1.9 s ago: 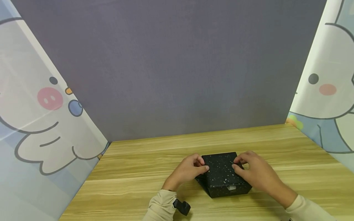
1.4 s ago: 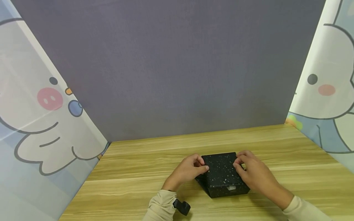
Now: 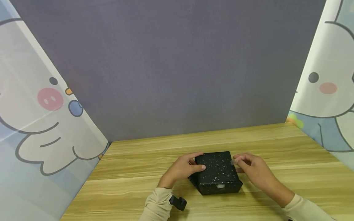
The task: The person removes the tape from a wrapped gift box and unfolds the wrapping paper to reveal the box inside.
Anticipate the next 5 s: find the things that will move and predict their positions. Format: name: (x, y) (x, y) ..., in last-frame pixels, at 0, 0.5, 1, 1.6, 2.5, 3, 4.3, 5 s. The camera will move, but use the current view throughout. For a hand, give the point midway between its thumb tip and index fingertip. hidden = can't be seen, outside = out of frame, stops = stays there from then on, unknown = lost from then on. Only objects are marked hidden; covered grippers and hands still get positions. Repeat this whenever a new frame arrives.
strip of clear tape: (233, 162) (234, 161) (236, 162) (238, 162) (245, 166) (247, 163) (219, 140) (219, 140)
left hand: (206, 163) (205, 163) (205, 163) (205, 163) (204, 163) (199, 160) (197, 165) (197, 165)
right hand: (237, 165) (238, 165) (240, 165) (243, 165) (251, 163) (255, 163) (250, 163) (246, 164)

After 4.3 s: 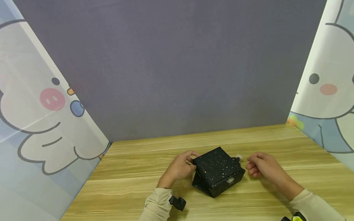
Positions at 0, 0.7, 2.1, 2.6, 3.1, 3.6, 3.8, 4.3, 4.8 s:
purple gift box: (217, 170) (216, 168) (216, 160) (217, 161) (218, 160) (218, 160) stops
black speckled wrapping paper: (217, 171) (216, 170) (216, 164) (217, 165) (218, 165) stops
right hand: (251, 163) (247, 164) (232, 165) (234, 166) (236, 166) (237, 166) (237, 164) (235, 163) (239, 168)

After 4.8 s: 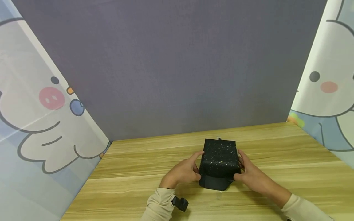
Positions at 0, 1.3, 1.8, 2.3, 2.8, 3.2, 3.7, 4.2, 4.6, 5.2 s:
left hand: (203, 168) (208, 167) (213, 165) (212, 164) (209, 163) (208, 162) (208, 161) (206, 159) (204, 158) (203, 157)
right hand: (239, 166) (238, 166) (237, 166) (235, 166) (236, 165) (234, 165) (234, 160) stops

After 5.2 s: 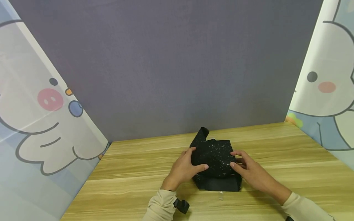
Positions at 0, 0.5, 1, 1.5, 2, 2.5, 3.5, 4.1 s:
black speckled wrapping paper: (215, 163) (215, 163) (215, 163) (215, 163) (215, 162) (212, 162) (208, 163) (205, 163)
left hand: (202, 157) (203, 155) (200, 151) (197, 148) (194, 142) (189, 148) (173, 147) (168, 160)

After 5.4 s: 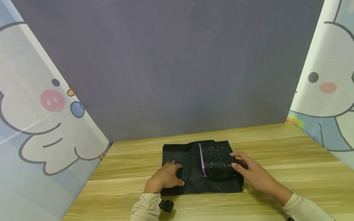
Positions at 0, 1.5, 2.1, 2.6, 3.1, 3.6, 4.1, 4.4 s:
left hand: (183, 179) (205, 170) (204, 169) (204, 169) (204, 169) (203, 169) (204, 170) (203, 173)

